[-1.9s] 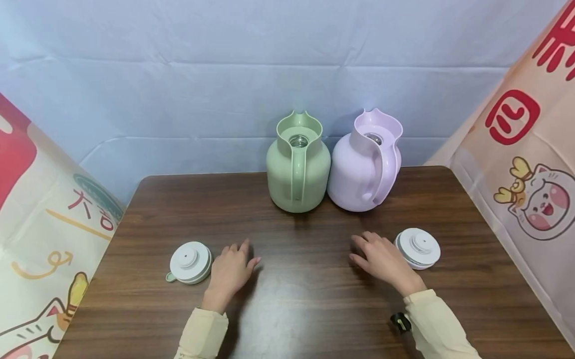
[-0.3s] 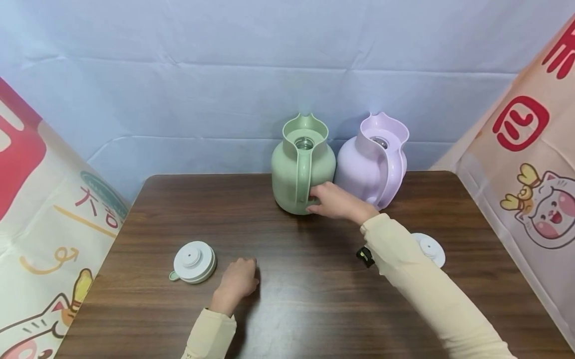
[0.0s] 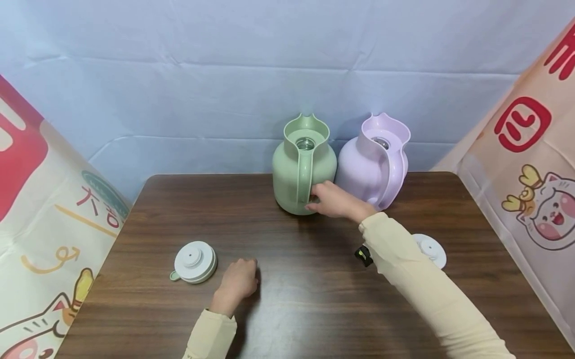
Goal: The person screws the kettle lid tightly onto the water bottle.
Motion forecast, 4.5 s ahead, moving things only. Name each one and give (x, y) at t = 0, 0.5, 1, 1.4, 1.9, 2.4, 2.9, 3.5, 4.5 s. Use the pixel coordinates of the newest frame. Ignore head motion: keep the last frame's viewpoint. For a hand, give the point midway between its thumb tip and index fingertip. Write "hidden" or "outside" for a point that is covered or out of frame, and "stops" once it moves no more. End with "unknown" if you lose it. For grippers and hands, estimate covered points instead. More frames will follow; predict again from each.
green thermos kettle: (305, 170) (305, 169) (305, 170) (305, 171) (304, 173) (304, 177) (305, 184) (307, 191) (309, 201)
left hand: (262, 276) (263, 274) (262, 268) (263, 263) (262, 260) (266, 255) (268, 251) (272, 246) (277, 233)
right hand: (313, 206) (313, 206) (312, 206) (314, 206) (317, 208) (319, 213) (322, 224) (318, 232) (318, 247)

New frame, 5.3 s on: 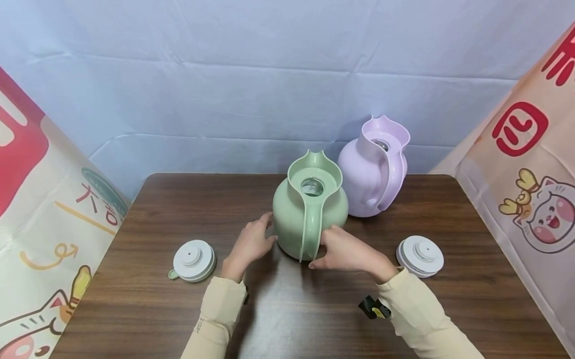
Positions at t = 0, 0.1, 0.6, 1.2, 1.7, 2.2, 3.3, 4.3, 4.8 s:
left hand: (281, 223) (282, 223) (282, 223) (281, 223) (282, 222) (277, 223) (239, 230) (216, 246) (212, 250)

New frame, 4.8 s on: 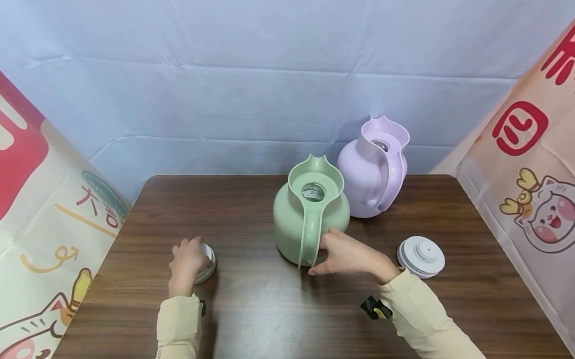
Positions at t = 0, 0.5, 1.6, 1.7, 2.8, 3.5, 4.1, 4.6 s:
green and white kettle lid: (197, 262) (197, 262) (199, 261) (200, 260) (208, 253) (212, 246) (216, 242) (217, 241)
left hand: (213, 251) (212, 252) (212, 252) (214, 251) (219, 243) (222, 237) (225, 232) (229, 229)

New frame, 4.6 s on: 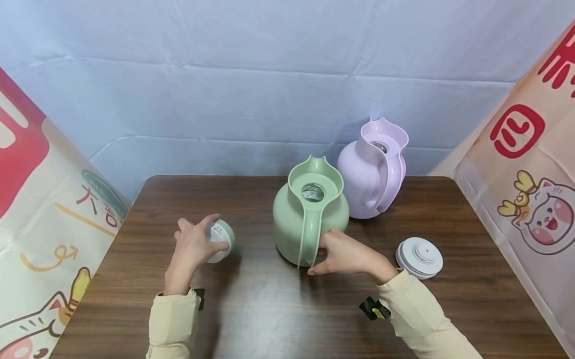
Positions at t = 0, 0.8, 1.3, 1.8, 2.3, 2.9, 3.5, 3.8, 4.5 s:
green and white kettle lid: (217, 240) (222, 231) (221, 226) (218, 218) (220, 211) (229, 202) (239, 187) (246, 179) (274, 164)
left hand: (228, 229) (232, 221) (230, 218) (224, 213) (225, 208) (233, 199) (245, 185) (251, 176) (281, 162)

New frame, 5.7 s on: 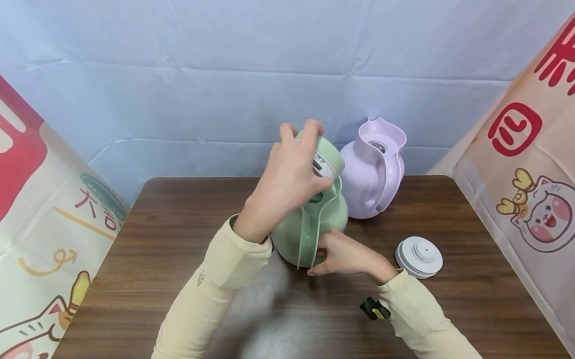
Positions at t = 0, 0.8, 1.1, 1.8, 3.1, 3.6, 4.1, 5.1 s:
green and white kettle lid: (321, 160) (323, 169) (324, 171) (323, 175) (321, 178) stops
left hand: (328, 157) (332, 169) (333, 170) (332, 173) (329, 171) (331, 171) (330, 174) (326, 178)

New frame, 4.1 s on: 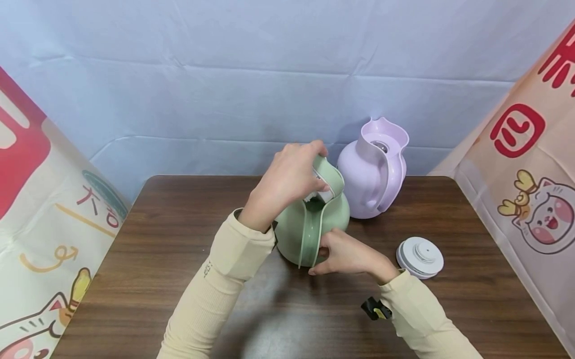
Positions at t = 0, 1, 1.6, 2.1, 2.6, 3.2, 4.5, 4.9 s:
left hand: (333, 174) (329, 178) (327, 184) (325, 188) (322, 189) (326, 188) (327, 180) (326, 179)

